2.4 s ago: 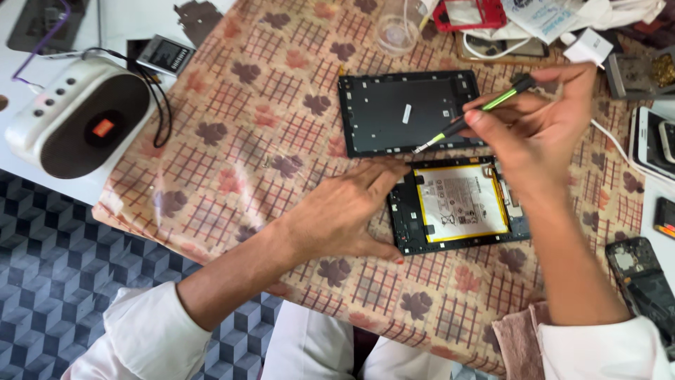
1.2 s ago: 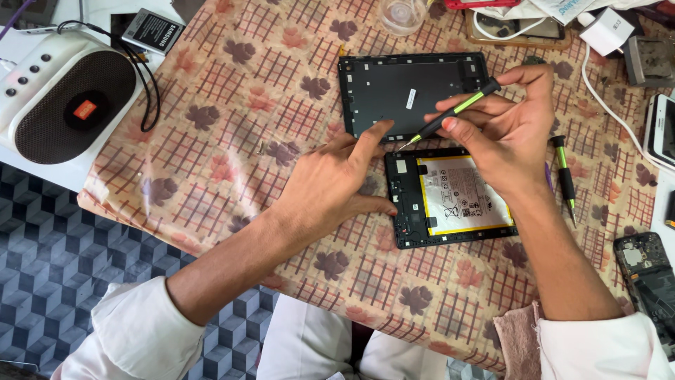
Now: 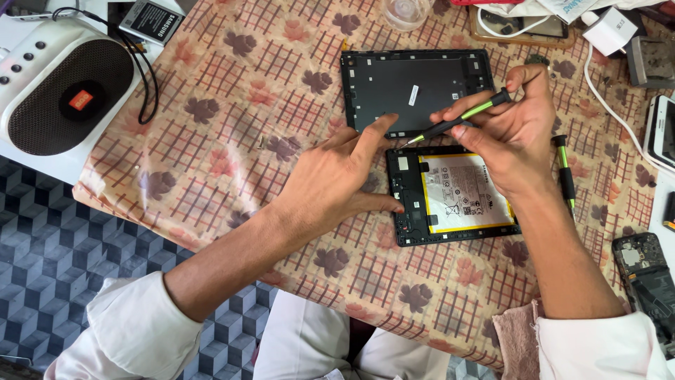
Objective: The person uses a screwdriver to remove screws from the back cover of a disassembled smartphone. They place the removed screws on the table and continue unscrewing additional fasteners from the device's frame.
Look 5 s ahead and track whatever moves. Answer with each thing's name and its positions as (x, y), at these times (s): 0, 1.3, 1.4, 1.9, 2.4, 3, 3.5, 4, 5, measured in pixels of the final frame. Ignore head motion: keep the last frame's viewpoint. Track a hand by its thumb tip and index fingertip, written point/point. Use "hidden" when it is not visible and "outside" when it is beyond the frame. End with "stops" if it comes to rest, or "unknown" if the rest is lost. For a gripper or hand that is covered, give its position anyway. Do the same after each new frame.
black and green precision screwdriver: (460, 118) (455, 121) (455, 121) (456, 120) (445, 123) (443, 122) stops
left hand: (399, 211)/(387, 113) (398, 211)/(390, 118) (398, 211)/(391, 119) (393, 188)/(377, 118) (383, 165)/(381, 150) (376, 162)/(376, 150) (373, 159)/(375, 146) stops
right hand: (456, 124)/(507, 95) (455, 125)/(504, 96) (455, 126)/(504, 96) (458, 127)/(503, 89) (449, 132)/(489, 91) stops

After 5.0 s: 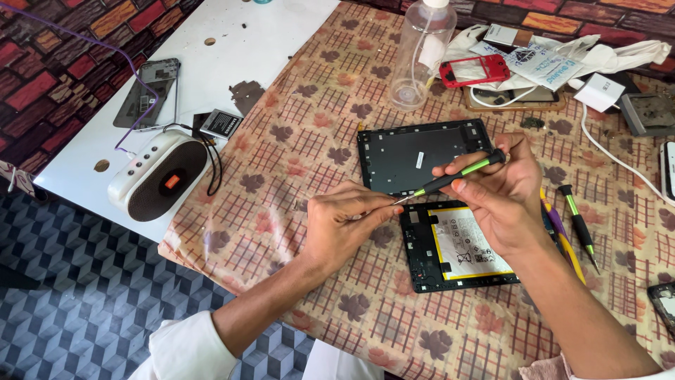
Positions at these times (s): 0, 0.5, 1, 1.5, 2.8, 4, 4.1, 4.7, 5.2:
black and green precision screwdriver: (454, 177) (446, 180) (460, 171) (451, 181) (451, 181) (443, 180) (439, 180) (419, 178) (432, 171)
left hand: (393, 212)/(392, 200) (385, 207)/(384, 196) (398, 225)/(390, 191) (401, 232)/(394, 192) (403, 233)/(396, 190) (410, 242)/(395, 175) (410, 242)/(394, 175) (406, 238)/(390, 172) (405, 234)/(393, 179)
right hand: (459, 183)/(495, 151) (438, 184)/(494, 155) (447, 177)/(488, 147) (438, 189)/(474, 156) (439, 188)/(474, 156) (435, 189)/(462, 155) (431, 187)/(457, 151) (412, 192)/(425, 146) (420, 186)/(447, 138)

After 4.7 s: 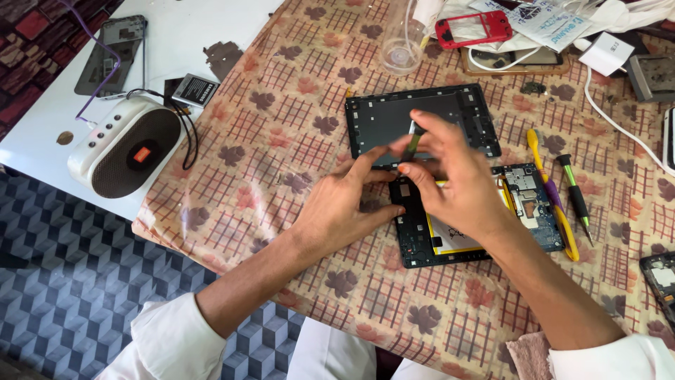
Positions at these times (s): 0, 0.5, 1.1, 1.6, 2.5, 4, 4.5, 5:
black and green precision screwdriver: (410, 149) (424, 142) (411, 141) (408, 143) (417, 151) (420, 147) (421, 145) (419, 132)
left hand: (397, 212)/(381, 144) (396, 208)/(383, 151) (395, 206)/(381, 158) (396, 209)/(379, 154) (424, 281)/(369, 187) (425, 282)/(370, 189) (423, 280)/(373, 188) (364, 163)/(368, 149)
right hand: (403, 164)/(417, 115) (412, 158)/(441, 105) (403, 163)/(423, 113) (400, 165)/(423, 111) (410, 170)/(439, 123) (411, 161)/(449, 119) (404, 165)/(442, 119) (408, 153)/(445, 104)

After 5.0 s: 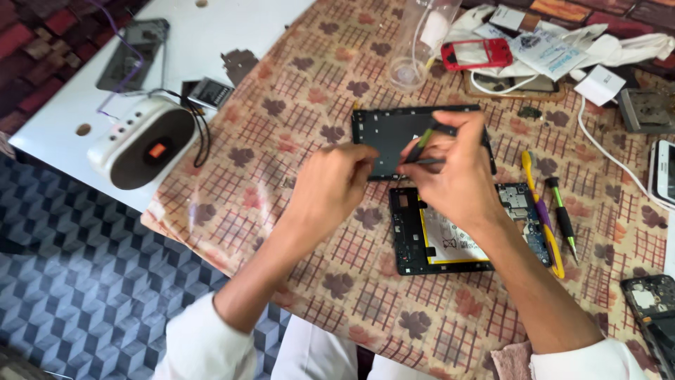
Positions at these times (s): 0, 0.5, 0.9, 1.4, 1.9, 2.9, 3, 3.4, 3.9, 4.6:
black and green precision screwdriver: (420, 146) (493, 99) (517, 95) (561, 89) (545, 104) (540, 104) (545, 100) (446, 140) (439, 163) (461, 148)
left hand: (366, 172)/(371, 159) (393, 172)/(386, 162) (461, 72)/(472, 77) (430, 114)/(444, 115) (437, 119)/(451, 122) (432, 111)/(449, 112) (422, 104)/(441, 102) (392, 218)/(362, 170) (421, 284)/(373, 195) (411, 270)/(375, 198)
right hand: (408, 165)/(446, 121) (444, 130)/(505, 76) (423, 99)/(503, 38) (505, 99)/(643, 75) (496, 112)/(607, 97) (500, 105)/(601, 104) (501, 99)/(606, 91) (433, 159)/(482, 109) (429, 189)/(461, 130) (446, 166)/(494, 121)

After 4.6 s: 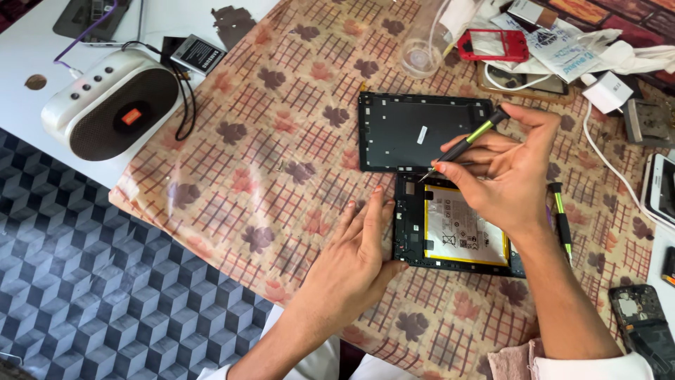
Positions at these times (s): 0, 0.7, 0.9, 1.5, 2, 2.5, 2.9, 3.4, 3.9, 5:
black and green precision screwdriver: (464, 144) (438, 162) (437, 164) (429, 170) (427, 177) (435, 173) (432, 178) (431, 182) (435, 181) (413, 198)
left hand: (403, 265)/(372, 189) (401, 267)/(368, 186) (399, 266)/(367, 185) (399, 267)/(369, 188) (401, 267)/(369, 190) (401, 262)/(364, 183) (381, 239)/(358, 180) (378, 242)/(351, 184) (378, 244)/(345, 184) (380, 251)/(348, 184)
right hand: (446, 161)/(502, 119) (426, 180)/(469, 124) (423, 185)/(465, 128) (419, 191)/(458, 136) (422, 194)/(459, 145) (429, 188)/(470, 134) (422, 197)/(465, 131) (422, 201)/(465, 131) (424, 203)/(469, 134) (406, 219)/(440, 160)

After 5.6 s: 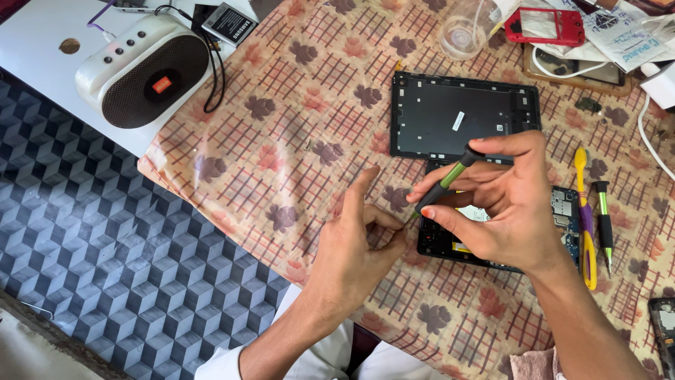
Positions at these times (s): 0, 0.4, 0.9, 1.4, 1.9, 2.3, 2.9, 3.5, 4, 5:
black and green precision screwdriver: (442, 186) (441, 186) (476, 159) (471, 161) (469, 159) (467, 161) (461, 161) (452, 164) (448, 160) (446, 165)
left hand: (400, 240)/(369, 167) (400, 237)/(368, 165) (405, 234)/(369, 164) (401, 231)/(378, 173) (402, 231)/(381, 175) (402, 231)/(382, 174) (399, 232)/(381, 175) (400, 232)/(383, 176) (397, 231)/(380, 173) (414, 262)/(393, 183)
right hand: (431, 207)/(474, 147) (431, 207)/(474, 147) (464, 178)/(516, 121) (461, 178)/(513, 124) (460, 178)/(509, 125) (457, 178)/(505, 128) (443, 174)/(492, 130) (434, 185)/(477, 140) (425, 179)/(472, 131) (424, 183)/(469, 137)

